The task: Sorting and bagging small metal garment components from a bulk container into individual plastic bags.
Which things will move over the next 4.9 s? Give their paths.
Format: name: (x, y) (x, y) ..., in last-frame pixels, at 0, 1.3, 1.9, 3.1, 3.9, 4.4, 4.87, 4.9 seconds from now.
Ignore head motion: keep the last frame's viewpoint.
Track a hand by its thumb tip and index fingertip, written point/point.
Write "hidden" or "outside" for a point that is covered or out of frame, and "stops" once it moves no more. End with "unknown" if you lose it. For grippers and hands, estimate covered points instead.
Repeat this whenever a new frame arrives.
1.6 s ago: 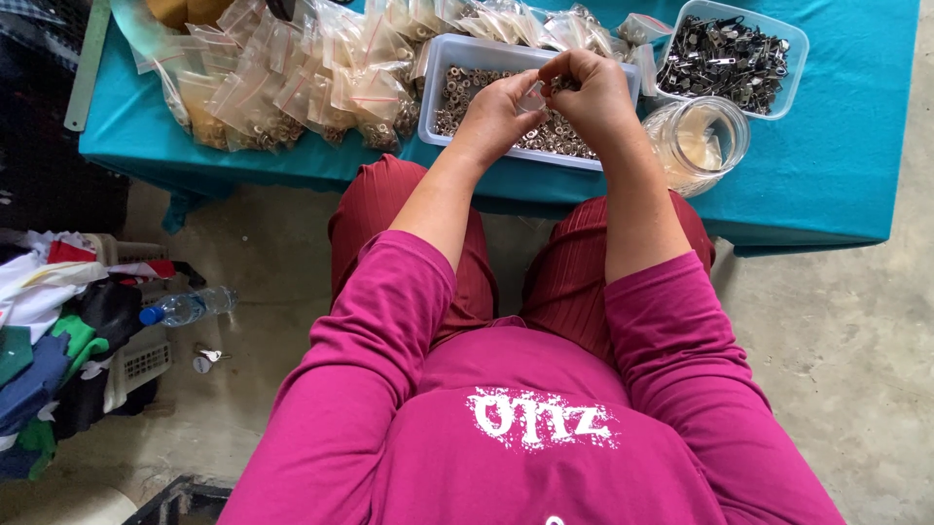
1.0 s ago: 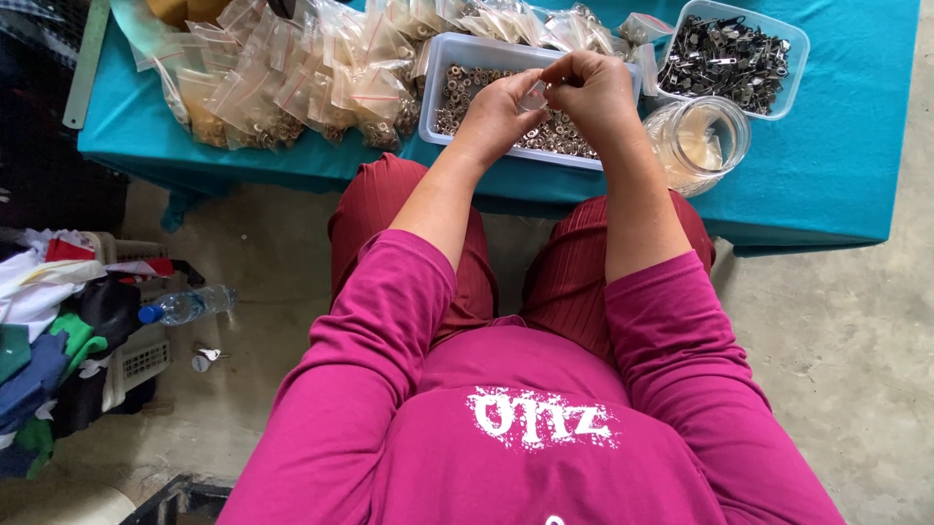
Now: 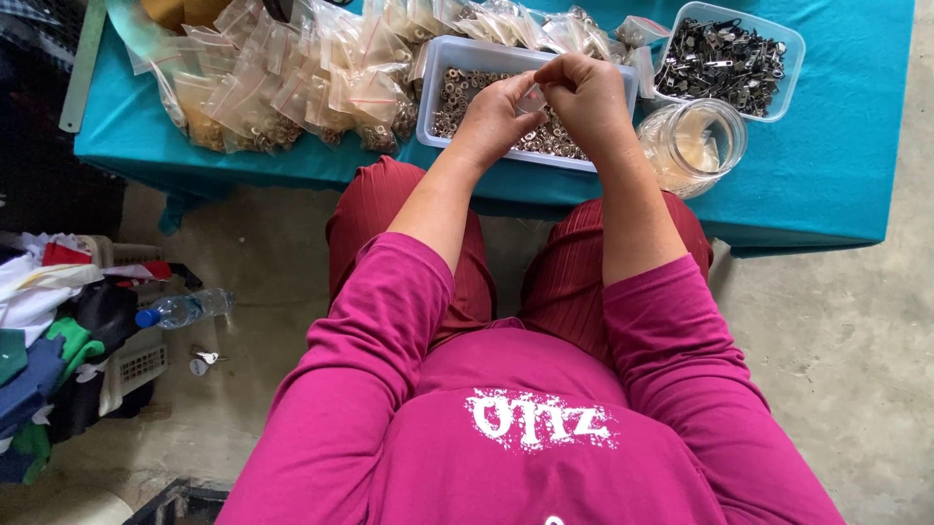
small clear zip bag: (530, 101) (527, 106) (540, 67) (283, 134) hidden hidden hidden hidden
left hand: (541, 117)/(549, 72) (529, 72)/(531, 81) (535, 86)/(536, 85) (280, 120)/(292, 110) (310, 144)/(286, 117) (325, 158)/(297, 133) (424, 205)/(418, 161) (433, 210)/(429, 165)
right hand: (548, 85)/(533, 81) (542, 86)/(538, 89) (556, 52)/(554, 64) (578, 217)/(570, 205) (569, 230)/(563, 216) (725, 137)/(731, 126) (686, 130)/(692, 139) (689, 127)/(697, 140)

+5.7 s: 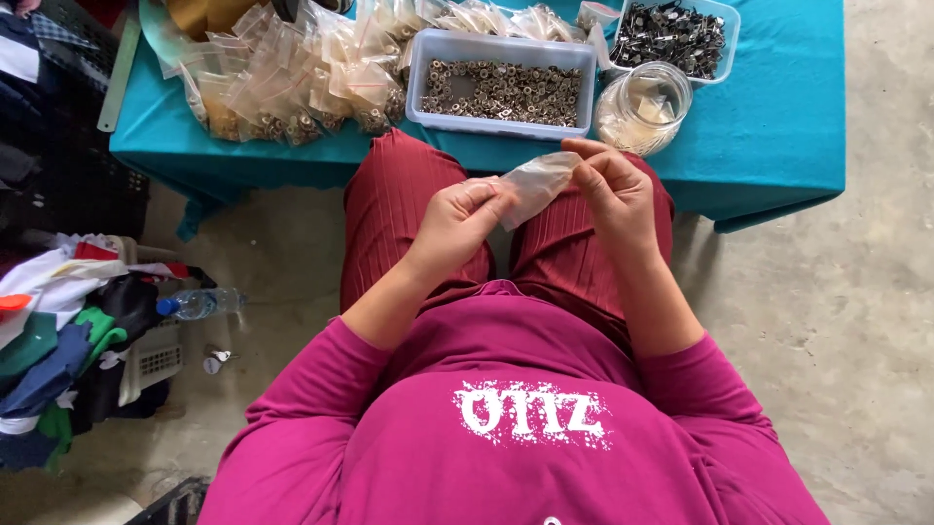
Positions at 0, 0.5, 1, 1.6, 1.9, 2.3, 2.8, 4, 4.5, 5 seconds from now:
small clear zip bag: (534, 185) (526, 202) (526, 212) (503, 208) (504, 235) (513, 287) (525, 266) (503, 195) (488, 199) (478, 62)
left hand: (515, 200)/(517, 203) (501, 205)/(493, 214) (525, 241)/(526, 207) (525, 249)/(511, 176) (521, 276)/(522, 213) (521, 318)/(545, 280) (531, 297)/(554, 260) (508, 216)/(521, 183) (487, 215)/(510, 189) (478, 38)/(472, 10)
right hand: (572, 166)/(573, 183) (557, 183)/(554, 185) (536, 197)/(534, 203) (550, 195)/(550, 178) (514, 251)/(504, 243) (517, 298)/(523, 298) (527, 297)/(528, 289) (522, 137)/(518, 130) (434, 117)/(433, 125) (526, 105)/(524, 82)

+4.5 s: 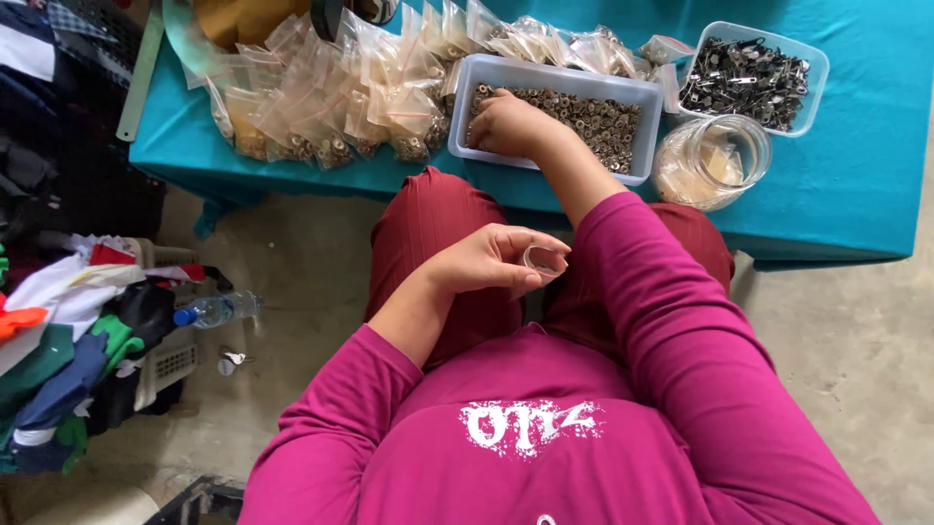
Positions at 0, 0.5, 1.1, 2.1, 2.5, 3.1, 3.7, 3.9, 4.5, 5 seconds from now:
small clear zip bag: (540, 262) (548, 123) (589, 49) (550, 87) (565, 113) (570, 124) stops
handful of small metal fasteners: hidden hidden hidden (598, 113) (623, 112) (607, 122) (606, 124) (601, 126) (605, 113) (603, 117)
left hand: (538, 282)/(564, 252) (557, 106)/(545, 59) (617, 31)/outside (574, 101)/(543, 63) (579, 135)/(572, 86) (577, 145)/(572, 103) stops
right hand: (477, 144)/(474, 152) (579, 143)/(579, 114) (580, 154)/(565, 140) (597, 85)/(602, 82) (620, 97)/(626, 74) (613, 119)/(614, 95) (604, 119)/(605, 106) (598, 124)/(598, 106) (599, 128)/(600, 100) (594, 129)/(594, 105)

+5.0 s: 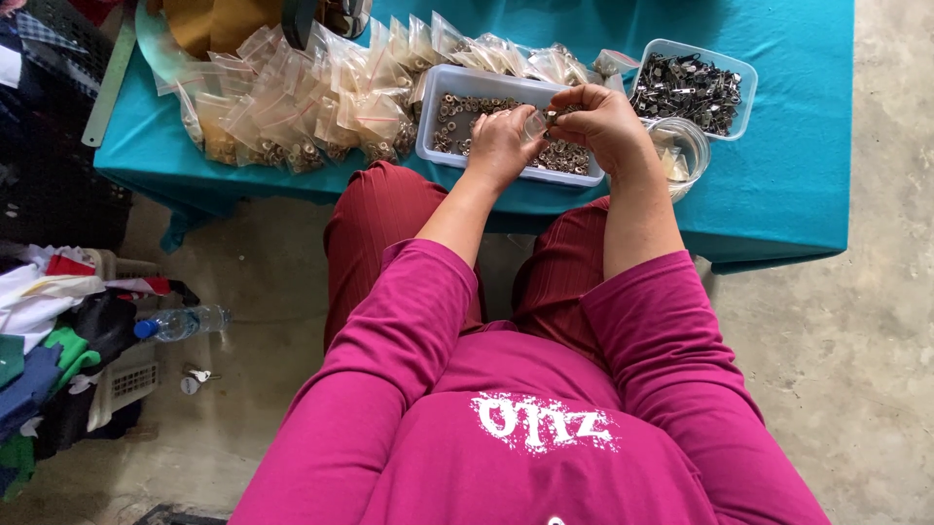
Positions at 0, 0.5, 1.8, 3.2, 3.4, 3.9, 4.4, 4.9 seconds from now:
right hand: (553, 125)/(552, 103) (551, 122)/(550, 100) (546, 123)/(544, 105) (543, 117)/(542, 106) (553, 125)/(540, 107) (550, 127)/(543, 106) (549, 120)/(536, 98) (544, 119)/(531, 95)

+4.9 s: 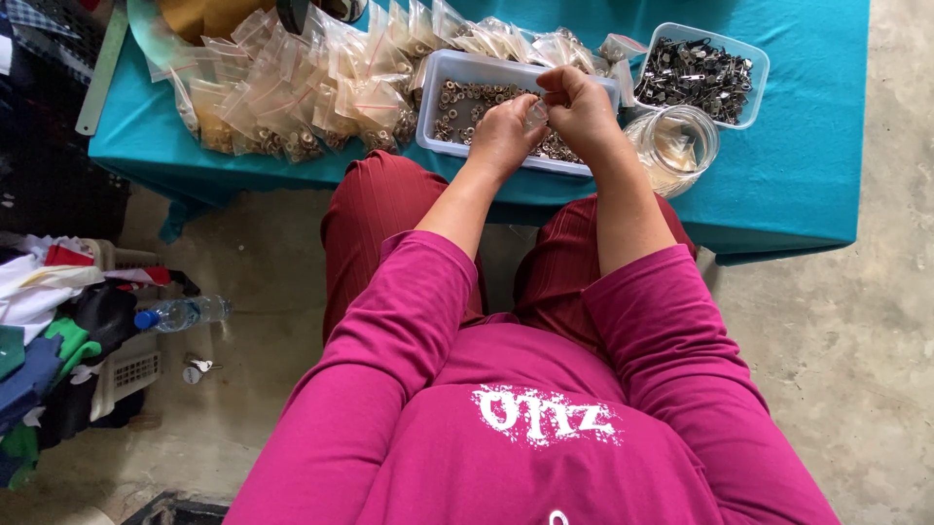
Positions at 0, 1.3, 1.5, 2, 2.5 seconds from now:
small clear zip bag: (536, 114) (547, 105) (546, 111) (554, 80) (549, 104)
left hand: (548, 128)/(535, 98) (541, 85)/(539, 54) (533, 75)/(538, 55) (562, 120)/(564, 112) (538, 105)/(549, 108)
right hand: (549, 108)/(536, 82) (552, 93)/(536, 86) (553, 93)/(554, 83) (574, 71)/(580, 70) (569, 103)/(574, 91)

